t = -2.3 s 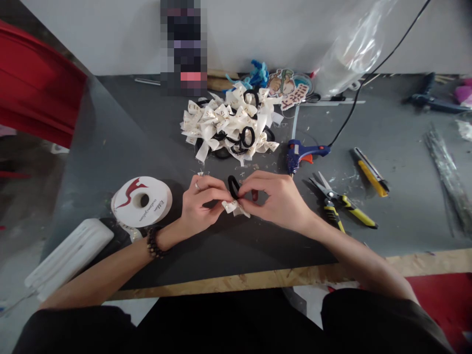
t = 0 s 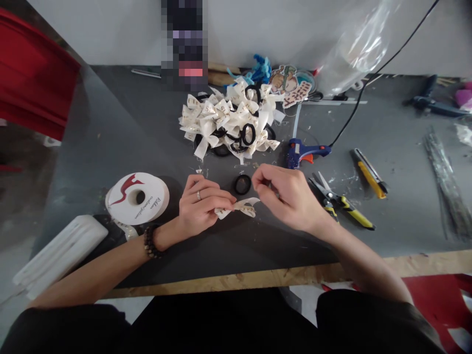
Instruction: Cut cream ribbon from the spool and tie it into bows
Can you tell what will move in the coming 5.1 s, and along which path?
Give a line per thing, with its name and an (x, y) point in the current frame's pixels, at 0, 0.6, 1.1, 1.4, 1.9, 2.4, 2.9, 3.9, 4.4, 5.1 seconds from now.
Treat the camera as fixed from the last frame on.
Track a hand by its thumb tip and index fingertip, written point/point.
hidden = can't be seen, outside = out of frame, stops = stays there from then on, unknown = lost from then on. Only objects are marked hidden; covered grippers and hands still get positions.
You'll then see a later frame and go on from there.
cream ribbon bow: (237, 207) (234, 195) (239, 201) (241, 202) (241, 202) (241, 204) (239, 198) (241, 201) stops
blue hot glue gun: (303, 152) (303, 152) (303, 152) (303, 152) (302, 154) (302, 153) (315, 147) (266, 159) (263, 162) (262, 162)
left hand: (231, 201)/(232, 206) (224, 190)/(231, 195) (235, 198)/(235, 203) (233, 197)/(237, 202) (236, 197)/(238, 202) (236, 198)/(237, 202) (230, 194)/(236, 198) (222, 197)/(234, 204) (230, 196)/(229, 204) (228, 192)/(229, 201)
right hand: (258, 192)/(256, 199) (216, 257)/(209, 260) (302, 157)/(306, 139) (312, 160)/(312, 128) (318, 146)/(319, 147) (305, 164)/(305, 147) (318, 163)/(324, 135) (278, 173)/(282, 154) (280, 174)/(283, 157) (280, 170)/(284, 161)

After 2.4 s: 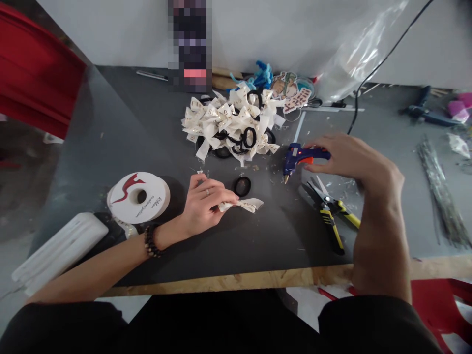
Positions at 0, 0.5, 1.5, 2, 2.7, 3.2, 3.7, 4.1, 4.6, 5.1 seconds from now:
blue hot glue gun: (300, 157) (313, 151) (266, 162) (263, 165) (262, 165) (263, 162) stops
left hand: (236, 199)/(236, 203) (230, 195)/(236, 199) (222, 198)/(234, 205) (230, 196)/(229, 204) (228, 193)/(229, 201) stops
right hand: (304, 168)/(303, 151) (316, 167)/(322, 141) (277, 176)/(281, 158) (279, 177)/(282, 161) (279, 173)/(283, 165) (270, 177)/(283, 161) (273, 173)/(281, 161) (271, 174)/(280, 161) (269, 177)/(279, 157) (270, 176)/(276, 153)

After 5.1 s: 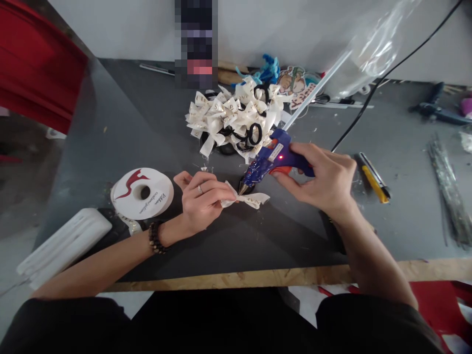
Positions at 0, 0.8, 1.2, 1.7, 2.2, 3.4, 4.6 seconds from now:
blue hot glue gun: (274, 156) (275, 156) (274, 156) (271, 157) (273, 157) (289, 150) (305, 151)
right hand: (277, 173)/(284, 150) (274, 170)/(284, 151) (279, 166)/(281, 151) (276, 170)/(279, 152) (280, 167)/(281, 153) (287, 162)/(295, 146) unknown

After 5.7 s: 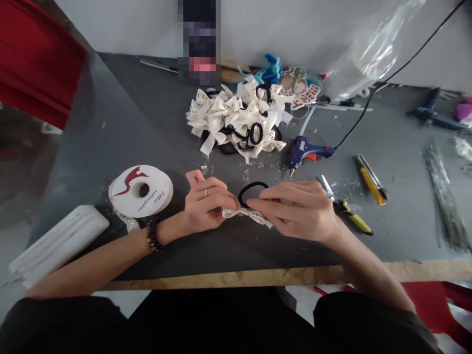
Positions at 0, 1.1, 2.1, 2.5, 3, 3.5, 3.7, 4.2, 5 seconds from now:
cream ribbon bow: (246, 213) (244, 211) (236, 203) (241, 198) (242, 190) (246, 193) (246, 195) (245, 192) (241, 191)
black hair tie: (254, 195) (254, 199) (251, 188) (253, 183) (253, 184) hidden hidden hidden (247, 180)
left hand: (245, 207)/(234, 207) (244, 203)/(234, 204) (238, 201)/(238, 195) (237, 198)/(236, 193) (239, 197)/(220, 195) (242, 199)/(231, 190) (243, 200)/(234, 195) (239, 193)/(235, 186) (237, 190)/(234, 187)
right hand: (263, 200)/(253, 206) (261, 202)/(251, 207) (248, 197)/(248, 199) (254, 193)/(250, 194) (253, 191)/(250, 193) (249, 195)/(250, 195) (250, 197)/(250, 196) (246, 204)/(250, 194) (248, 194)/(248, 192)

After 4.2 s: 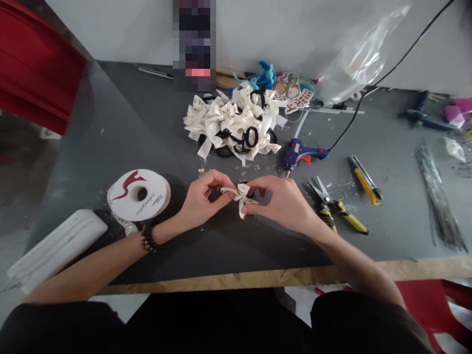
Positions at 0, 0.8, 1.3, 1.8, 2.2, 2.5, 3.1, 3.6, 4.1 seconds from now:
cream ribbon bow: (241, 195) (237, 194) (235, 191) (237, 194) (237, 194) (236, 191) (261, 105) hidden hidden
white ribbon spool: (139, 196) (139, 196) (139, 196) (139, 196) (139, 196) (139, 196) (139, 196) (146, 194) (189, 205)
printed cream ribbon strip: hidden hidden hidden hidden hidden hidden (128, 245) (150, 235) (224, 208)
left hand: (235, 196)/(231, 189) (233, 194)/(230, 190) (232, 191)/(228, 188) (233, 192)/(231, 189) (232, 193)/(232, 192) (228, 194)/(228, 182) (137, 181)/(156, 173) (134, 211)/(154, 199) (194, 211)/(202, 205)
right hand: (242, 206)/(245, 197) (244, 196)/(244, 195) (243, 194)/(242, 193) (246, 193)/(242, 193) (245, 191)/(241, 190) (251, 189)/(243, 190) (258, 102)/(255, 96) (222, 239)/(213, 234) (216, 213)/(220, 193)

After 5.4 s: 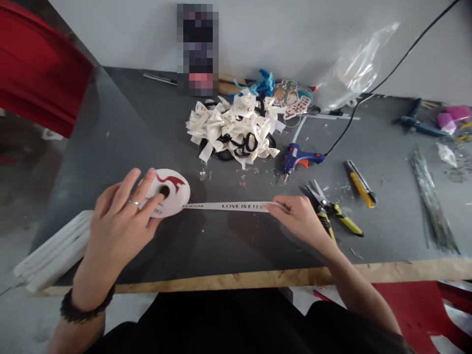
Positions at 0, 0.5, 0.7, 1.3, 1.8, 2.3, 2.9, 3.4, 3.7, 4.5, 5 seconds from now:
white ribbon spool: (163, 193) (159, 201) (158, 201) (154, 200) (150, 201) (145, 208) stops
yellow and black scissors: (328, 207) (328, 207) (328, 207) (328, 207) (328, 207) (328, 207) (321, 211) (304, 227) (217, 241) (197, 255) (195, 249)
printed cream ribbon strip: (232, 206) (239, 201) (241, 200) (249, 197) (241, 199) (242, 198) (241, 198) (240, 198) (242, 195) (240, 188) (241, 198)
left hand: (160, 209)/(166, 198) (170, 214)/(168, 202) (169, 219)/(167, 202) (178, 208)/(174, 190) (175, 217)/(169, 195) (187, 209)/(181, 215) (197, 204)/(193, 207) (196, 207)/(199, 201) (193, 204)/(198, 205) (188, 212)/(206, 199) (186, 218)/(206, 208)
right hand: (270, 204)/(286, 217) (291, 192)/(292, 192) (294, 189)/(297, 191) (313, 180)/(314, 180) (306, 182)/(302, 180) (314, 225)/(330, 208) (315, 222)/(338, 203) (325, 248)/(305, 217) (231, 264)/(223, 233) (198, 284)/(202, 242) (195, 279)/(198, 239)

